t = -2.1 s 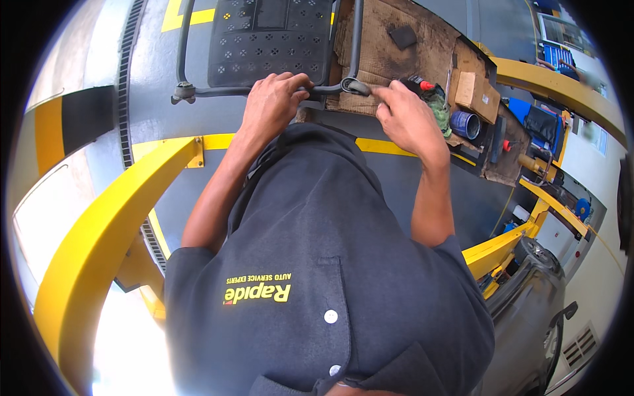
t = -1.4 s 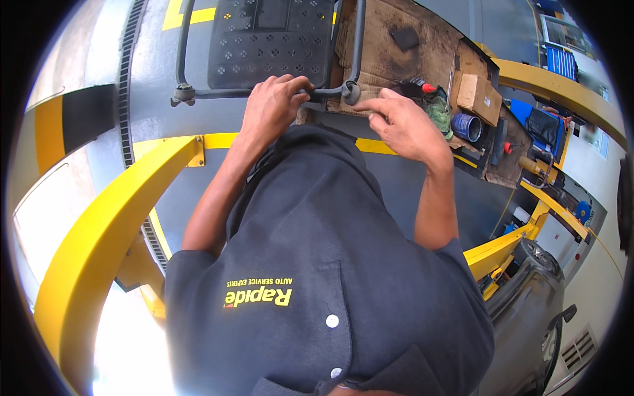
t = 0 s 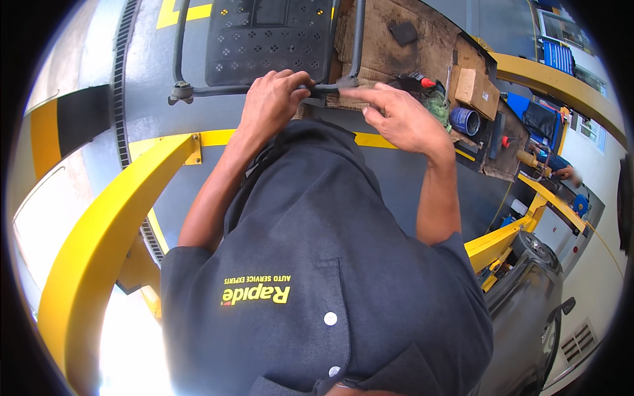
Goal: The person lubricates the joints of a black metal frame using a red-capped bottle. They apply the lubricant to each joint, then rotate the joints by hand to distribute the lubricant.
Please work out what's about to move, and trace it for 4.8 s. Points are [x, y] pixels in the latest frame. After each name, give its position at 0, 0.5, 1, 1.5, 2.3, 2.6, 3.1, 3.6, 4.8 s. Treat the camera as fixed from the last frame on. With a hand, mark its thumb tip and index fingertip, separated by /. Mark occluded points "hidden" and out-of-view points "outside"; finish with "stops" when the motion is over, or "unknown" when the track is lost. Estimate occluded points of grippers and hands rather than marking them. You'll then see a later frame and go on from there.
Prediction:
black metal-framed chair with casters: [268, 40] [268, 40] [269, 40] [269, 41] [268, 41] [269, 40] [269, 41] [281, 37] [304, 48]
left hand: [307, 91]/[307, 84] [308, 91]/[307, 84] [306, 91]/[307, 83] [307, 91]/[307, 83] [308, 92]/[308, 84] [307, 91]/[308, 82] [306, 91]/[306, 83] [326, 93]/[317, 78] [342, 100]/[327, 88]
right hand: [376, 107]/[362, 90] [376, 105]/[360, 90] [376, 106]/[363, 85] [374, 105]/[361, 87] [370, 107]/[364, 89] [366, 104]/[355, 87] [367, 102]/[363, 83] [411, 94]/[397, 93] [412, 86]/[395, 79]

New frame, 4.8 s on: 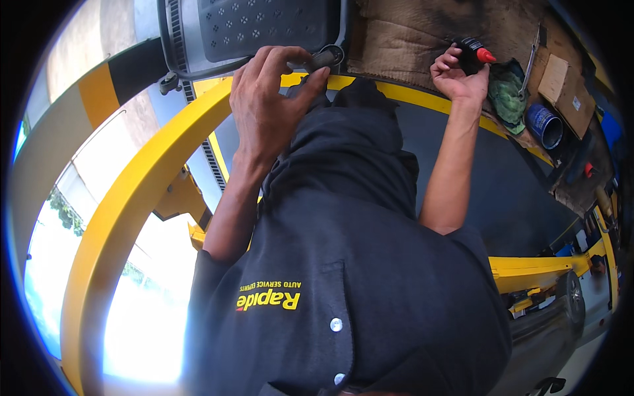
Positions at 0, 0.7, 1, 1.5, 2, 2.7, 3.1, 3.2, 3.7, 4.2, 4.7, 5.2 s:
black metal-framed chair with casters: [263, 22] [263, 38] [260, 42] [260, 45] [255, 47] [255, 47] [243, 41] [243, 41] [243, 41] [253, 21] [238, 19] [231, 17]
black lubricant bottle with red cap: [469, 54] [413, 25] [409, 31] [409, 37] [412, 34] [421, 34] [459, 51] [464, 52] [466, 58] [455, 55] stops
left hand: [328, 76]/[305, 62] [327, 82]/[313, 72] [325, 81]/[312, 71] [328, 80]/[314, 70] [329, 81]/[316, 70] [330, 82]/[316, 67] [308, 64]/[290, 41] [298, 57]/[281, 39] [336, 30]/[332, 23] [272, 43]/[273, 37] [282, 59]/[290, 47] [285, 69]/[293, 46]
right hand: [478, 58]/[454, 45] [446, 30]/[429, 24] [441, 36]/[428, 31] [438, 43]/[427, 38] [438, 40]/[430, 35] [446, 40]/[429, 34] [471, 58]/[448, 50] [474, 59]/[454, 54] [470, 70]/[449, 62] [383, 80]/[356, 57] [374, 82]/[349, 59] [374, 88]/[359, 52]

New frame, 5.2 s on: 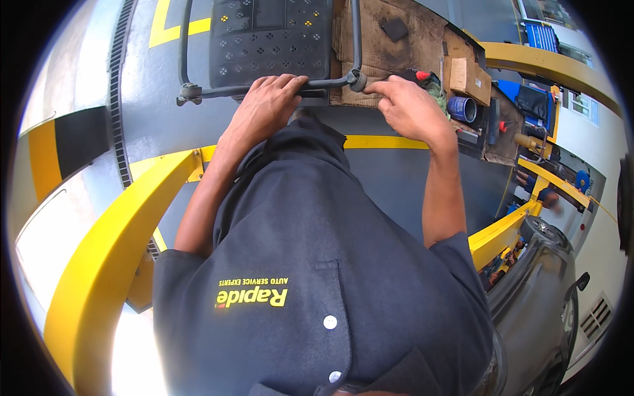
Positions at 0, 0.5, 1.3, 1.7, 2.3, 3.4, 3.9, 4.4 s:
right hand: [384, 97]/[364, 77] [386, 98]/[367, 77] [385, 93]/[369, 65] [387, 97]/[372, 80] [384, 94]/[369, 78] [376, 92]/[368, 76] [378, 88]/[373, 69] [380, 96]/[365, 78]

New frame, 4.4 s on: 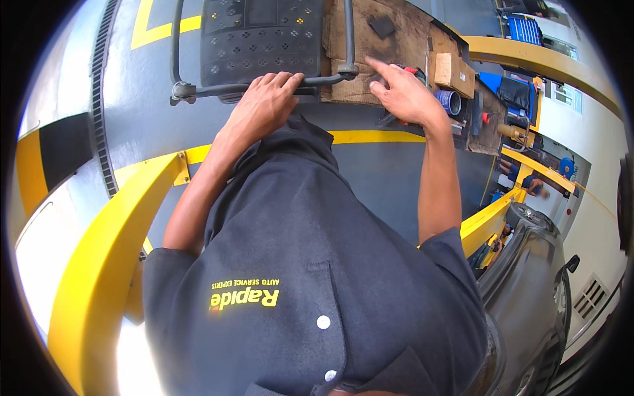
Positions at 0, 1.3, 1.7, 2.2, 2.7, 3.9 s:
black metal-framed chair with casters: [263, 38] [271, 17] [279, 8] [281, 7] [285, 7] [290, 12]
left hand: [291, 99]/[299, 74] [302, 88]/[312, 74] [301, 81]/[300, 72] stops
right hand: [373, 93]/[357, 75] [350, 87]/[345, 70] [335, 95]/[321, 76] [324, 86]/[324, 71] [332, 80]/[330, 61] [324, 83]/[326, 70]

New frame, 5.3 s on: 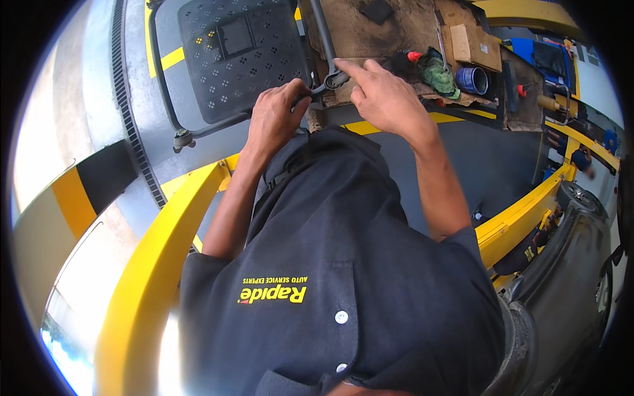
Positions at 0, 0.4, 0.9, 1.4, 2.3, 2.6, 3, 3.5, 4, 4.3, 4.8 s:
black metal-framed chair with casters: [243, 54] [247, 56] [237, 44] [240, 44] [244, 54] [244, 54] [235, 54] [224, 44] [230, 49] stops
black lubricant bottle with red cap: [401, 62] [401, 62] [401, 62] [401, 62] [398, 64] [410, 54] [302, 11] [210, 76] [212, 82] [212, 84] [208, 86]
left hand: [308, 100]/[304, 92] [310, 100]/[305, 94] [298, 99]/[295, 91] [283, 98]/[286, 88] [181, 172]/[174, 168] [187, 147]/[177, 161] [203, 137]/[188, 148] [195, 155]/[180, 144] stops
right hand: [360, 95]/[346, 81] [363, 103]/[348, 87] [340, 98]/[343, 92] [395, 79]/[386, 76] [402, 63]/[389, 62] [415, 50]/[402, 47] [321, 4]/[298, 6] [219, 67]/[221, 65] [225, 76]/[227, 68] stops

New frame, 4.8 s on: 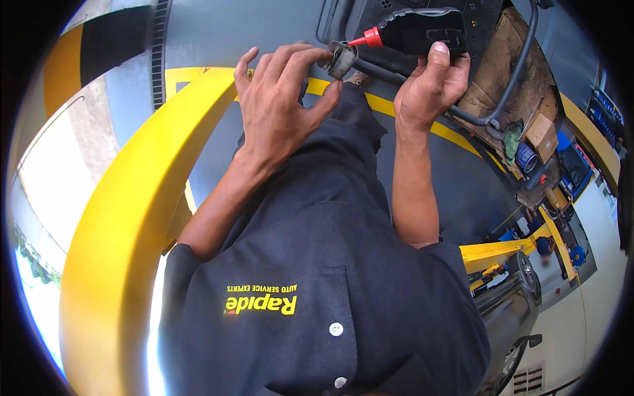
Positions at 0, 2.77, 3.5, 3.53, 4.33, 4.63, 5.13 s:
black metal-framed chair with casters: [436, 10] [439, 27] [428, 21] [425, 20] [447, 13] [436, 6] [446, 7]
black lubricant bottle with red cap: [418, 32] [505, 121] stops
left hand: [333, 85]/[324, 55] [292, 30]/[273, 24] [302, 55]/[316, 42] [306, 54]/[320, 41] outside/[382, 9] outside outside
right hand: [438, 46]/[442, 39] [490, 135]/[484, 124] [354, 88]/[344, 66] [352, 84]/[341, 60] [456, 88]/[462, 82] [456, 91]/[461, 85] [442, 111]/[454, 102]

